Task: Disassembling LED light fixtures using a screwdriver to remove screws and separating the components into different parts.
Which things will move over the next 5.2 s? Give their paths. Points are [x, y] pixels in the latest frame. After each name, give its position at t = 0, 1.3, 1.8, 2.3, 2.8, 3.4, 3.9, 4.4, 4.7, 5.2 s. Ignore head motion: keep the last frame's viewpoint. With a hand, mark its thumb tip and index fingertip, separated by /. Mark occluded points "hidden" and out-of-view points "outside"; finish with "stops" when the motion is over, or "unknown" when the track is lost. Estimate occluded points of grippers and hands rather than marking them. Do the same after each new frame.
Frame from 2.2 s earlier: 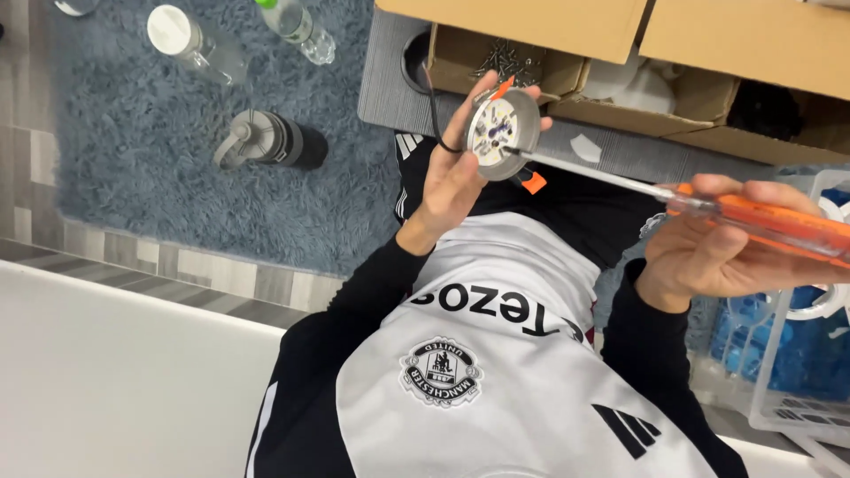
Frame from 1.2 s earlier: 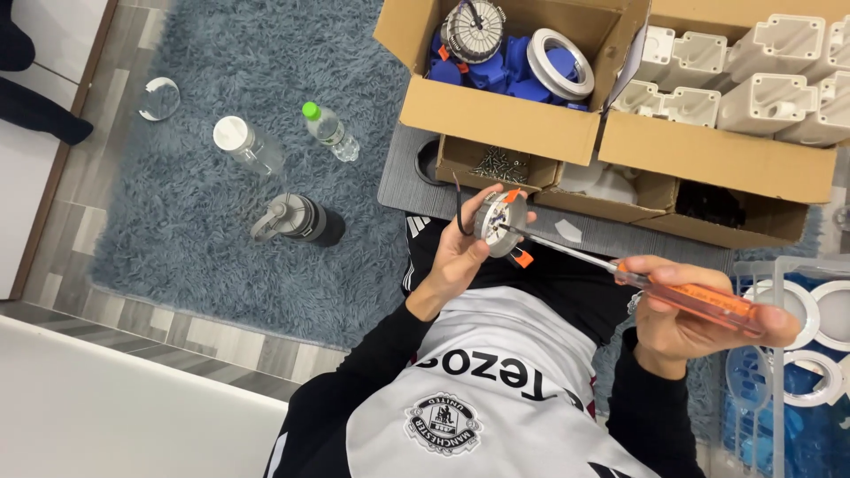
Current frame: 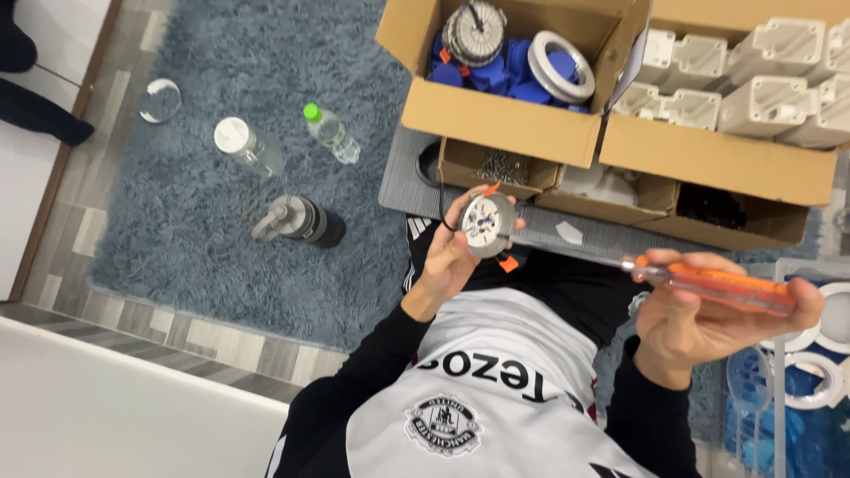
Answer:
orange-handled screwdriver: [657, 272] [640, 273] [617, 305] [639, 326] [563, 309] hidden hidden [562, 298] stops
finned light housing with orange clips: [487, 224] [498, 229] [507, 236] [513, 254] [485, 257] [510, 275] [520, 276] [536, 264] stops
left hand: [467, 238]/[487, 186] [482, 242]/[495, 187] [500, 253]/[510, 203] [493, 267]/[519, 218] [481, 283]/[490, 211] [514, 306]/[511, 235] [518, 302]/[518, 241] [533, 272]/[510, 246] [529, 284]/[518, 243] [527, 274]/[516, 235]
right hand: [674, 280]/[791, 293] [667, 287]/[789, 311] [644, 348]/[681, 349] [742, 375]/[716, 346] [568, 328]/[563, 281] [531, 305]/[549, 251] [536, 294]/[552, 275] [552, 282]/[564, 290] [542, 289]/[547, 294] [539, 282]/[540, 288]

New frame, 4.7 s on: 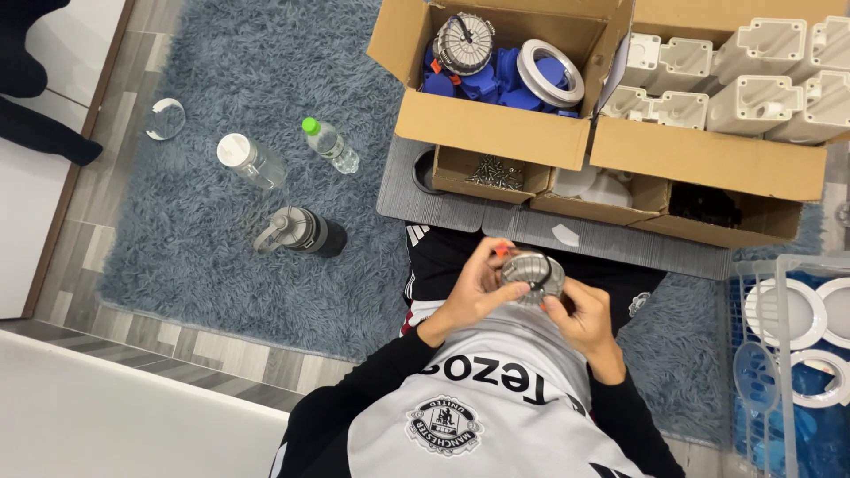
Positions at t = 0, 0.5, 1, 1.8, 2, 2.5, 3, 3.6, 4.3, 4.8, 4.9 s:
finned light housing with orange clips: [531, 276] [530, 270] [540, 275] [488, 91] [459, 45] [454, 46] [452, 46] [458, 52] stops
white trim ring: [785, 313] [785, 313] [785, 313] [785, 313] [785, 313] [785, 313] [785, 313] [785, 313] [779, 324] [714, 328] [696, 330]
frosted diffuser disc: [785, 313] [785, 313] [785, 313] [785, 313] [785, 313] [785, 313] [785, 313] [785, 313] [779, 324] [712, 327] [695, 328]
left hand: [527, 289]/[516, 249] [525, 279]/[513, 241] [530, 281]/[533, 235] [489, 110]/[465, 44] [462, 32]/[455, 12] [469, 29]/[463, 7] [467, 33]/[454, 5] [523, 230]/[537, 213] [536, 293]/[543, 283] [559, 328]/[573, 302] [569, 358]/[589, 303]
right hand: [541, 293]/[546, 298] [537, 287]/[539, 292] [541, 295]/[545, 306] [548, 301]/[553, 277] [545, 305]/[553, 285] [565, 306]/[571, 287] [601, 302]/[607, 283] outside [806, 330]/[816, 335] unknown

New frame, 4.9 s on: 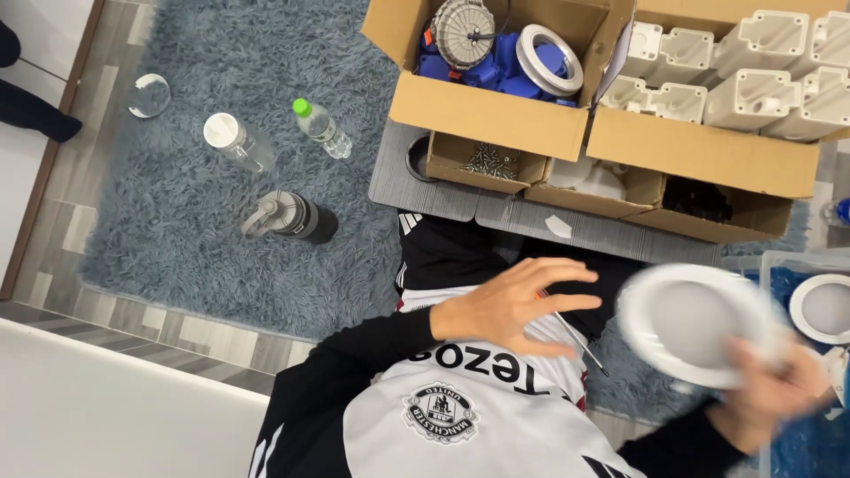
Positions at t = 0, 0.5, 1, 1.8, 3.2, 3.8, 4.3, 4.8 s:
gray LED housing with white wire: hidden [558, 285] [543, 287] [557, 277] [599, 295] [611, 296] stops
white trim ring: [697, 325] [534, 278] [529, 279] [538, 270] [512, 267] [520, 248] [523, 244] [541, 262]
frosted diffuser disc: [696, 324] [529, 281] hidden hidden [513, 267] [594, 241] [618, 183] [618, 183]
left hand: [575, 351]/[598, 297] [548, 334]/[551, 237] [524, 343]/[536, 232] [526, 315]/[550, 226] [484, 261]/[501, 246] [498, 252]/[508, 219] [491, 248]/[505, 228] [507, 258]/[514, 259]
right hand: [727, 342]/[770, 344] [570, 290]/[564, 273] [514, 351]/[546, 250] [533, 307]/[557, 250] [580, 303]/[604, 271] [613, 247]/[615, 241] [577, 235]/[583, 206] [556, 255]/[559, 242]

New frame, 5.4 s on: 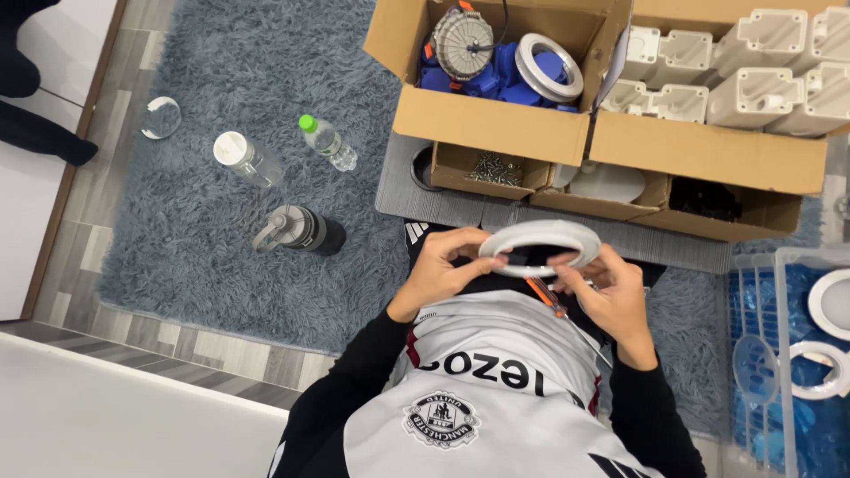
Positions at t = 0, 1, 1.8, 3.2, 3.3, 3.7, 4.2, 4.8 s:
orange-handled screwdriver: [564, 316] [538, 286] [572, 351] [633, 296] [628, 292] [611, 297] [628, 296] [641, 284]
gray LED housing with white wire: [599, 297] [599, 297] [614, 296] [500, 239] [501, 239] [499, 242] [505, 252] [507, 254]
white trim ring: [539, 248] [548, 65] [547, 106] stops
left hand: [503, 266]/[502, 248] [539, 102]/[552, 79] [593, 321]/[630, 290] [462, 225]/[518, 205] [465, 226]/[517, 205] [476, 236]/[504, 208] [492, 247]/[513, 215] [496, 249]/[516, 219]
right hand: [556, 269]/[561, 242] [534, 292]/[541, 276] [574, 361]/[558, 343] [683, 335]/[705, 305] [674, 333]/[696, 305] [634, 331]/[684, 317] [650, 324]/[737, 323] [666, 310]/[771, 303]

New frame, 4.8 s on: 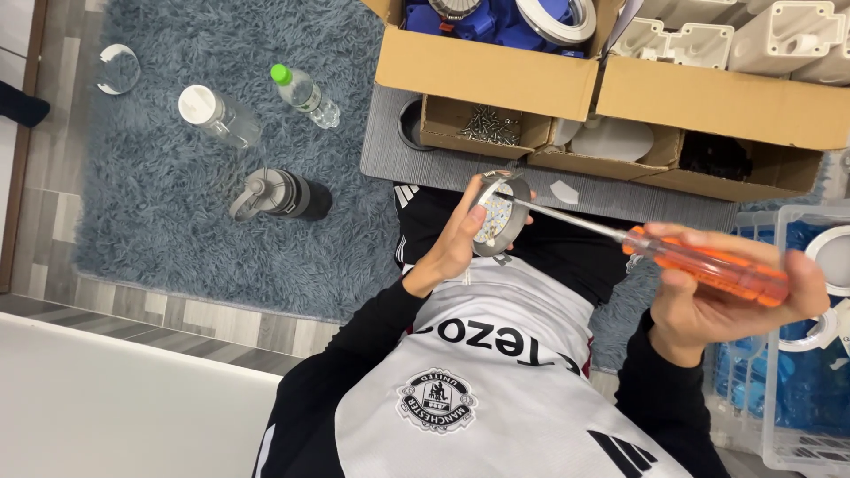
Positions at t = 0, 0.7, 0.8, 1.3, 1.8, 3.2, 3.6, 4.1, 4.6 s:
orange-handled screwdriver: [644, 244] [654, 242] [669, 241] [650, 238] [630, 245] [633, 233] [634, 234] [632, 240] [621, 250]
gray LED housing with white wire: [499, 214] [502, 215] [487, 203] [483, 195] [481, 196] [483, 197] [485, 201] [481, 197] [475, 189]
left hand: [487, 208]/[509, 174] [478, 200]/[513, 176] [455, 184]/[507, 167] [443, 181]/[498, 157] [443, 179]/[495, 157] [451, 182]/[494, 158] [461, 190]/[496, 163] [448, 183]/[492, 156] [437, 177]/[483, 151]
right hand: [670, 272]/[791, 264] [681, 251]/[827, 277] [697, 248]/[831, 286] [681, 248]/[808, 277] [650, 262]/[762, 288] [654, 244]/[763, 254] [646, 239]/[768, 252] [659, 254]/[778, 272] [655, 256]/[768, 281]

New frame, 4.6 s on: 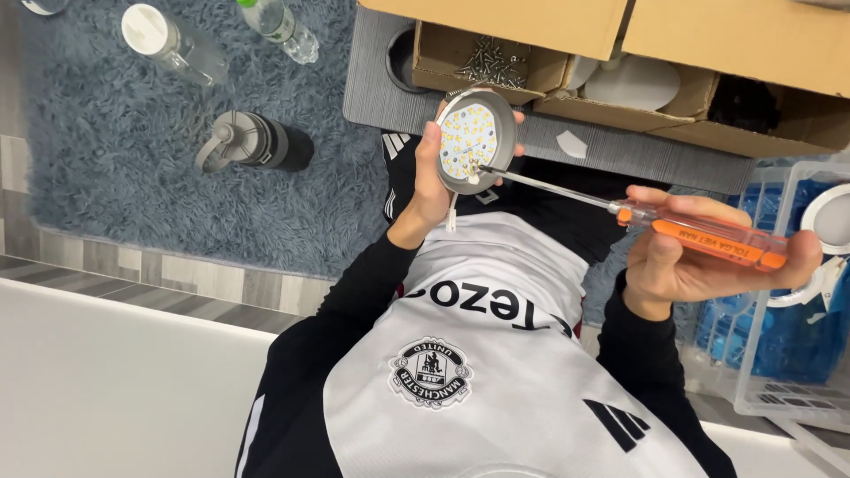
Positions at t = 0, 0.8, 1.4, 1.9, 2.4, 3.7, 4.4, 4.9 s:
orange-handled screwdriver: [635, 214] [608, 232] [628, 208] [607, 208] [652, 223] [581, 241] [588, 227] [581, 223]
gray LED housing with white wire: [474, 139] [476, 142] [479, 143] [482, 141] [491, 150] [524, 195] [532, 178] [524, 186]
left hand: [431, 123]/[485, 93] [433, 125]/[486, 98] [433, 123]/[489, 97] [439, 124]/[494, 97] [465, 137]/[498, 107] [502, 200]/[505, 137] [507, 183]/[478, 169] [497, 194]/[481, 171]
right hand: [670, 221]/[802, 257] [687, 264]/[669, 241] [660, 234]/[790, 258] [638, 235]/[762, 249] [659, 257]/[826, 238] [540, 233]/[564, 212] [549, 209]/[575, 191] [537, 213]/[563, 190]

